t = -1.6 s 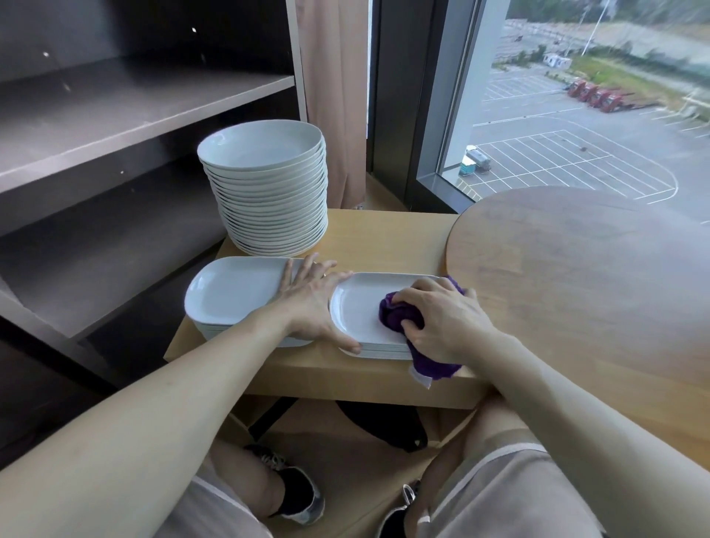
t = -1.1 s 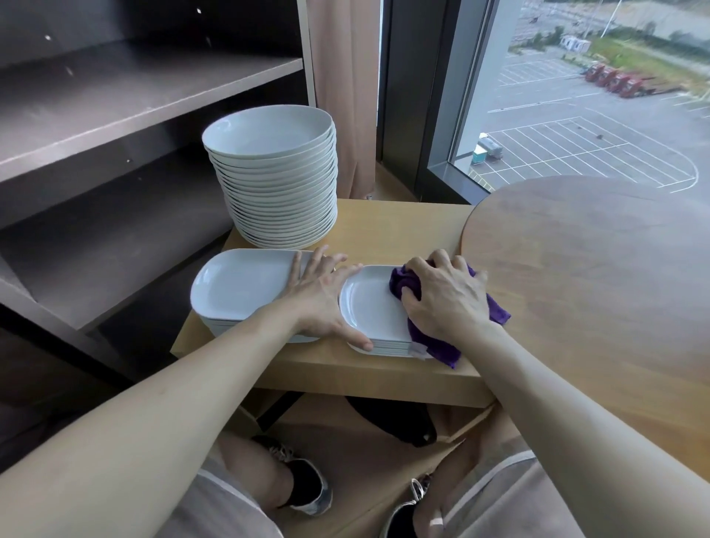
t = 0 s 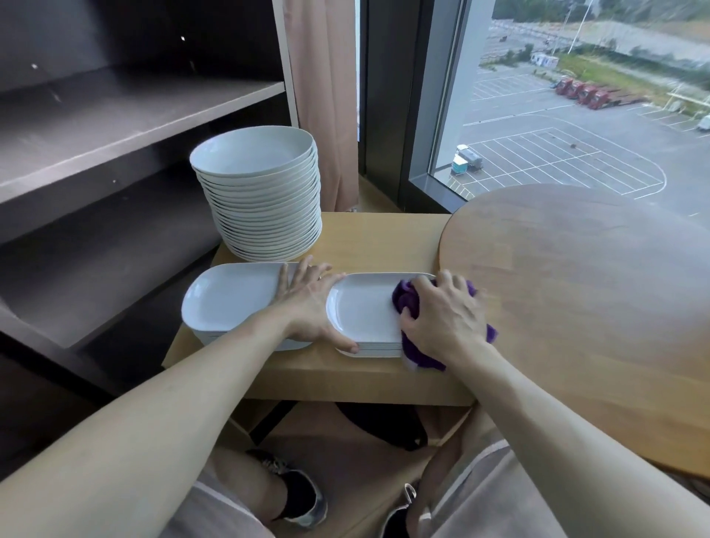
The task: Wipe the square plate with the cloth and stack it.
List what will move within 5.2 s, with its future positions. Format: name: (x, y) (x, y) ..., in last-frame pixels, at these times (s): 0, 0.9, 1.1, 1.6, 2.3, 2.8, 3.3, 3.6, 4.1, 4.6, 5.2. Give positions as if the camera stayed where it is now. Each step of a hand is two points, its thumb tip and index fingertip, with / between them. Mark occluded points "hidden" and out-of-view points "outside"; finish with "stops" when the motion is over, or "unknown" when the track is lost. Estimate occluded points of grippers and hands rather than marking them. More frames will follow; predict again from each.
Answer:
purple cloth: (430, 322) (370, 329) (379, 332) (436, 328) (447, 370) (447, 366) (450, 364) (451, 363) (446, 355) (435, 345) (434, 352)
white rounded rectangular plate: (390, 308) (390, 308) (390, 308) (390, 308) (390, 308) (394, 307) (394, 308) (396, 303) (393, 297) (285, 266) (261, 292)
left hand: (359, 349)/(344, 271) (352, 349)/(347, 272) (359, 348)/(345, 271) (360, 348)/(344, 270) (360, 348)/(345, 271) (381, 355)/(386, 266) (393, 354)/(400, 260) (393, 353)/(406, 257) (387, 345)/(408, 251) (285, 317)/(299, 223) (259, 345)/(269, 246)
right hand: (405, 306)/(417, 292) (340, 316)/(345, 296) (358, 320)/(364, 301) (405, 310)/(424, 293) (430, 350)/(431, 319) (429, 343)/(428, 314) (432, 337)/(435, 312) (434, 336)/(437, 310) (432, 332)/(435, 305) (423, 329)/(427, 298) (423, 337)/(424, 307)

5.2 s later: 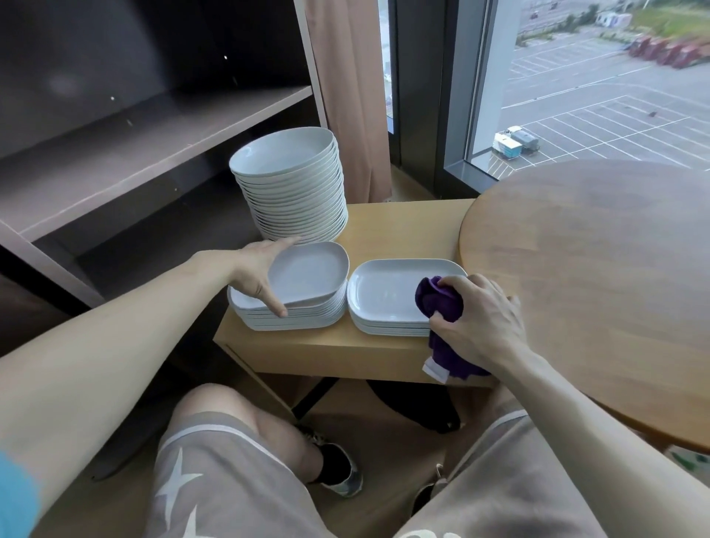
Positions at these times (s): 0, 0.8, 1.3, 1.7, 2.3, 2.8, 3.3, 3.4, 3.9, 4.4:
purple cloth: (446, 327) (441, 329) (432, 296) (390, 306) (443, 303) (425, 295) (390, 315) (393, 317) (454, 309) (400, 298)
left hand: (287, 319)/(297, 235) (375, 327)/(368, 257) (376, 326)/(370, 258) (373, 326)/(372, 238) stops
right hand: (435, 313)/(437, 286) (429, 311)/(434, 292) (400, 269)/(412, 263) (355, 289)/(356, 276) (425, 296)/(423, 288) (395, 272)/(405, 267) (356, 299)/(353, 296) (359, 301)/(359, 298) (435, 279)/(439, 274) (365, 276)/(371, 263)

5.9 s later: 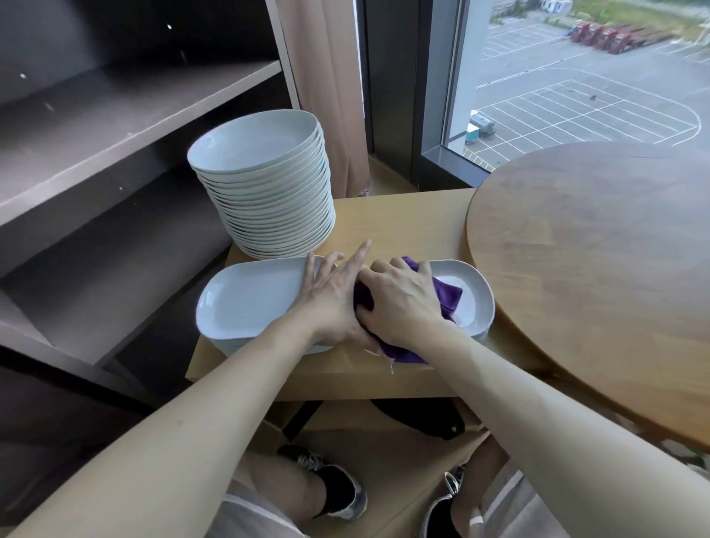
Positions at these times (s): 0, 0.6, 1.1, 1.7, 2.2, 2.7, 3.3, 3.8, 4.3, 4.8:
purple cloth: (399, 313) (465, 317) (465, 325) (474, 345) (479, 346) (480, 342) (479, 345) (478, 345) (474, 347) (474, 349)
white rounded rectangular plate: (425, 300) (425, 300) (425, 300) (425, 300) (418, 297) (418, 294) (327, 275) (278, 280) (275, 285) (258, 296)
left hand: (390, 353)/(368, 232) (388, 347)/(368, 238) (386, 350)/(374, 259) (382, 354)/(372, 251) (390, 322)/(387, 257) (377, 269)/(396, 246) (342, 231)/(304, 224) (282, 241)/(248, 244) (341, 250)/(320, 230) (382, 336)/(370, 260)
right hand: (357, 299)/(359, 282) (440, 305)/(444, 285) (432, 311)/(432, 296) (454, 321)/(449, 297) (450, 321)/(448, 298) (452, 319)/(452, 298) (449, 320)/(450, 302) (451, 323)/(452, 303) (448, 323)/(449, 303) (446, 322)/(445, 302)

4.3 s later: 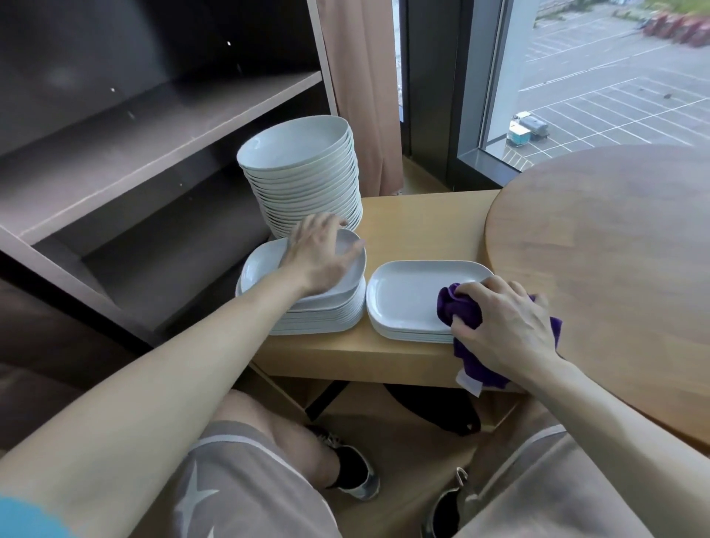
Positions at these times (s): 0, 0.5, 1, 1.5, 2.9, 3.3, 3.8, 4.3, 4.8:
purple cloth: (479, 335) (479, 337) (469, 305) (420, 312) (414, 318) (456, 303) (443, 297) (411, 308) (456, 315)
white rounded rectangular plate: (303, 268) (290, 279) stops
left hand: (361, 239)/(345, 223) (394, 319)/(388, 251) (401, 338)/(400, 243) (404, 337)/(399, 235) stops
right hand: (456, 311)/(459, 294) (454, 310)/(455, 293) (437, 285)/(441, 273) (385, 306)/(380, 292) (394, 304)/(385, 281) (452, 287)/(462, 268) (420, 281)/(439, 264) (395, 304)/(399, 280) (443, 311)/(459, 273)

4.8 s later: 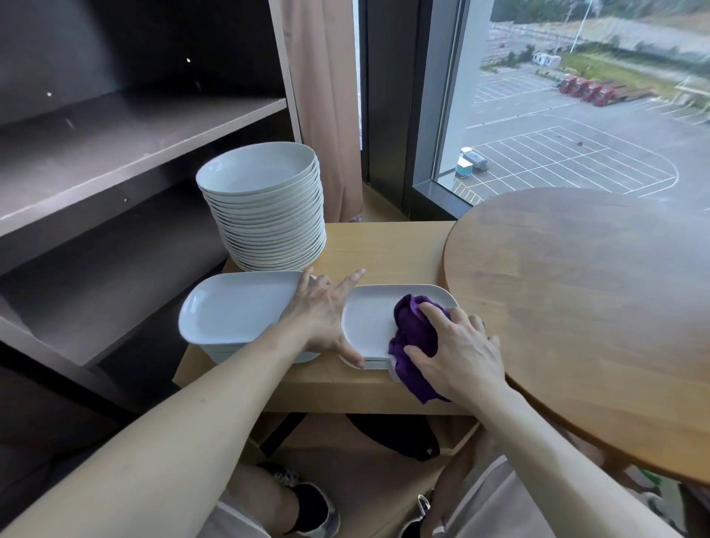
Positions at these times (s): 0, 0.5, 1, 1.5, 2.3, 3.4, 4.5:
white rounded rectangular plate: (402, 321) (402, 321) (404, 317) (379, 288) (273, 300) (245, 291) (244, 291)
white rounded rectangular plate: hidden hidden hidden (398, 338) (398, 338) (398, 338) (392, 325)
left hand: (371, 364)/(361, 267) (364, 368)/(377, 267) (363, 367)/(375, 263) (351, 336)/(382, 237) (242, 359)/(255, 270) (294, 349)/(303, 273) (388, 360)/(335, 300)

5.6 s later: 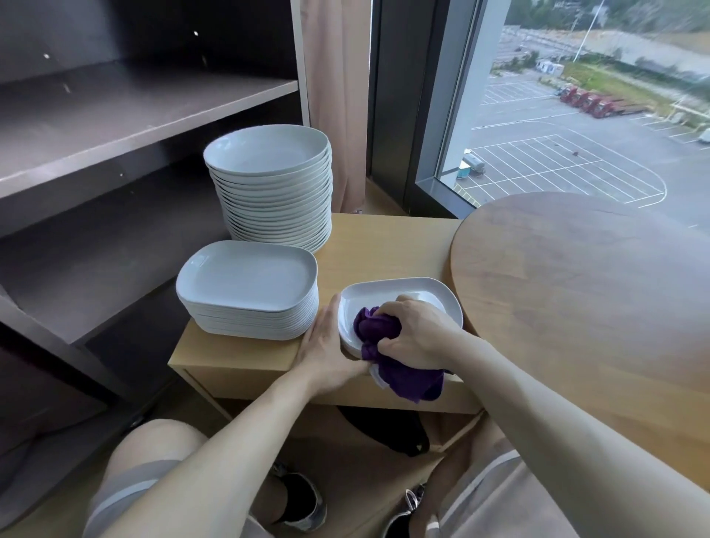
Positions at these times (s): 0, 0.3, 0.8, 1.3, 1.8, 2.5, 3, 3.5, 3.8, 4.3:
purple cloth: (399, 355) (429, 349) (414, 321) (388, 333) (448, 330) (418, 311) (418, 341) (421, 349) stops
left hand: (386, 360)/(351, 296) (388, 348)/(340, 289) (384, 348)/(339, 291) (388, 360)/(338, 290) (384, 355)/(336, 291) (384, 352)/(337, 292) (386, 354)/(337, 293) (387, 360)/(367, 267) (383, 362)/(383, 265) (378, 354)/(391, 263)
right hand: (382, 340)/(375, 327) (409, 332)/(412, 320) (398, 305)/(381, 282) (376, 339)/(346, 323) (432, 328)/(418, 308) (386, 321)/(384, 294) (410, 339)/(415, 315) (417, 347)/(421, 316) stops

